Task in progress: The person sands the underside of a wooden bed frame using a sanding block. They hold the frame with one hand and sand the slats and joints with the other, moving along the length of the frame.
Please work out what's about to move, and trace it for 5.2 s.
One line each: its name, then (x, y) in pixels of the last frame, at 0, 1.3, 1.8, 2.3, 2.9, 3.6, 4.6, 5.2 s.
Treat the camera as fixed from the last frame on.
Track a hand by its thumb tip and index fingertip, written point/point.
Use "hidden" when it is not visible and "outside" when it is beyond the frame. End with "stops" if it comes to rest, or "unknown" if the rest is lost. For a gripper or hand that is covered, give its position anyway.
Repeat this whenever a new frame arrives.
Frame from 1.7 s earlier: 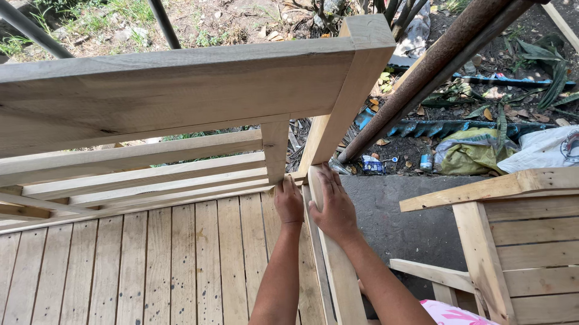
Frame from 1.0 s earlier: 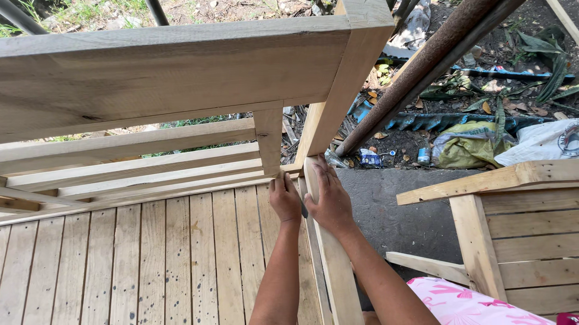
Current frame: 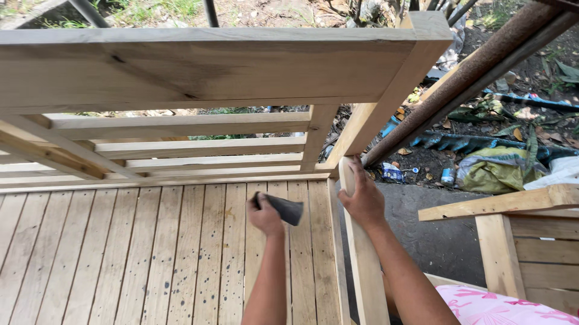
folded sheet of sandpaper: (282, 209) (175, 157) (183, 158) (166, 156) (162, 162) (156, 165) (190, 153) (131, 155)
left hand: (259, 192)/(262, 195) (187, 147)/(184, 143) (192, 147)/(189, 146) (168, 151)/(166, 147) (161, 153)/(160, 155) (170, 152)/(172, 146) (201, 142)/(208, 143) (144, 146)/(133, 150)
right hand: (343, 192)/(353, 160) (234, 143)/(249, 143) (236, 142)/(249, 142) (236, 141)/(250, 141) (235, 139)/(252, 141) (236, 140)/(250, 142) stops

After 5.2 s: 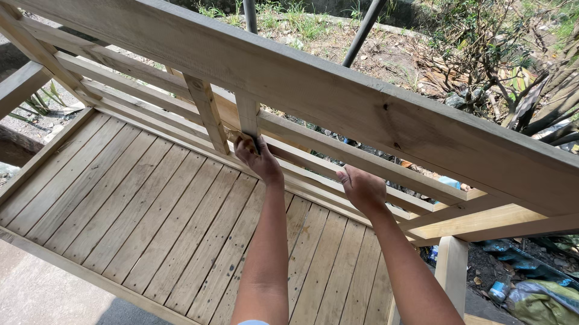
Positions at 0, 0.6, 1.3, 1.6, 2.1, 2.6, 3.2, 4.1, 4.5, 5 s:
folded sheet of sandpaper: (246, 143) (250, 142) (309, 168) (293, 158) (314, 168) (344, 184) (351, 191) (330, 170) (292, 156) (270, 150)
left hand: (260, 140)/(248, 139) (268, 144)/(257, 140) (316, 161)/(304, 148) (301, 158)/(285, 149) (322, 163)/(304, 150) (362, 189)/(350, 172) (364, 186)/(344, 173) (348, 172)/(328, 157) (309, 158)/(293, 144) (265, 160)/(284, 155)
right hand: (339, 171)/(346, 177) (339, 181)/(343, 163) (350, 201)/(345, 165) (352, 201)/(344, 164) (354, 200)/(342, 164) (400, 215)/(400, 184) (394, 209)/(396, 181) (387, 212)/(392, 182) (391, 213)/(394, 183) (440, 222)/(445, 212)

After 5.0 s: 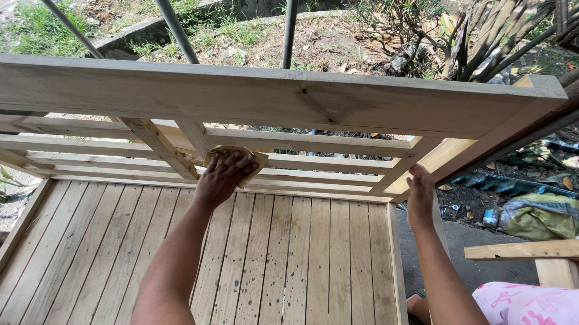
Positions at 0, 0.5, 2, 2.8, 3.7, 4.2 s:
folded sheet of sandpaper: (239, 162) (264, 166) (326, 167) (339, 171) (341, 171) (332, 170)
left hand: (239, 172)/(254, 161) (268, 173)/(288, 168) (334, 182)/(355, 174) (343, 182)/(364, 172) (344, 182)/(360, 173) (338, 182)/(355, 172)
right hand: (412, 174)/(414, 164) (392, 187)/(406, 158) (391, 198)/(400, 159) (381, 195)/(392, 159) (376, 198)/(389, 162) (377, 195)/(387, 161)

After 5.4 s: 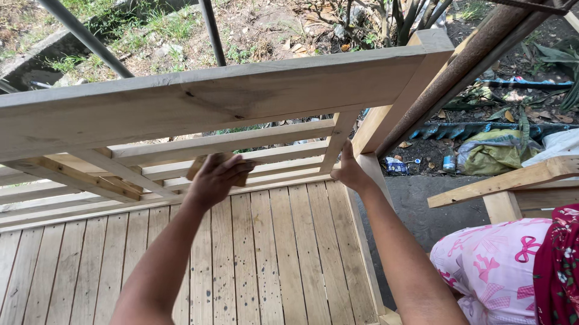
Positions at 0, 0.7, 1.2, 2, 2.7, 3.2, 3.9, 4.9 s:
folded sheet of sandpaper: (217, 170) (242, 160) (220, 169) (210, 171) (213, 170) (225, 167) (196, 203) (246, 163)
left hand: (233, 176)/(249, 168) (261, 167)/(279, 156) (239, 173)/(256, 162) (229, 170)/(248, 162) (233, 177)/(251, 169) (257, 174)/(269, 159) (193, 206)/(189, 201) (240, 158)/(234, 157)
right hand: (335, 173)/(340, 137) (335, 167)/(345, 131) (335, 167)/(348, 131) (335, 166)/(349, 130) (332, 167)/(346, 131) (332, 165)/(353, 124) (312, 155)/(315, 134) (308, 156)/(300, 137)

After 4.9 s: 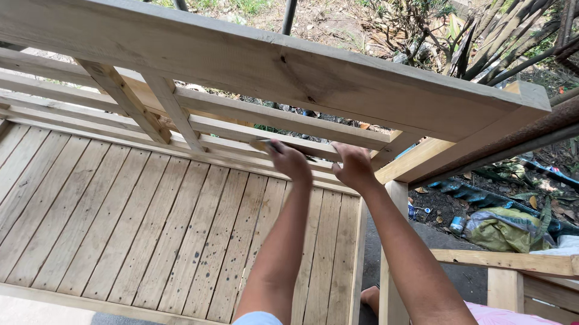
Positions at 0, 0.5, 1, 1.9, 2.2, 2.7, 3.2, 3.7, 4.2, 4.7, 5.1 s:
folded sheet of sandpaper: (274, 148) (290, 153) (266, 148) (219, 131) (266, 148) (262, 145) (207, 127) (202, 134) (300, 154) (309, 159) (185, 151)
left hand: (271, 142)/(265, 138) (277, 139)/(272, 135) (261, 138)/(259, 134) (233, 130)/(233, 123) (261, 140)/(257, 138) (258, 137)/(260, 131) (206, 120)/(204, 113) (185, 124)/(183, 118) (283, 142)/(279, 138) (281, 147)/(285, 142) (158, 144)/(161, 138)

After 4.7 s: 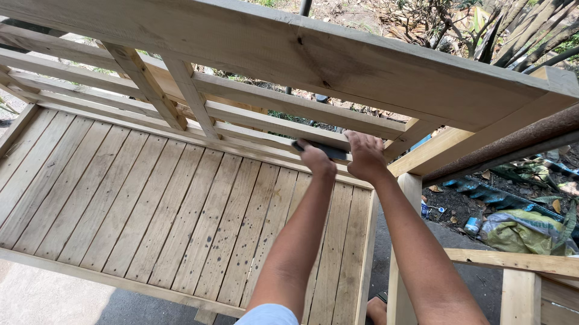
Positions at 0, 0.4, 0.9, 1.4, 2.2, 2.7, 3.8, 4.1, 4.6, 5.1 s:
folded sheet of sandpaper: (321, 151) (200, 139) (223, 138) (272, 154) (248, 148) (261, 149) (266, 149) (236, 146) (256, 146) (255, 144)
left hand: (294, 138)/(298, 134) (174, 131)/(177, 126) (217, 128)/(206, 125) (282, 149)/(265, 143) (277, 142)/(267, 129) (295, 149)/(287, 135) (273, 144)/(261, 140) (253, 145)/(261, 141) (247, 137)/(250, 135) (251, 137)/(252, 133)
right hand: (354, 160)/(347, 133) (354, 166)/(348, 140) (327, 182)/(328, 150) (330, 189)/(326, 153) (332, 185)/(324, 148) (334, 185)/(325, 148) (334, 186)/(334, 150) stops

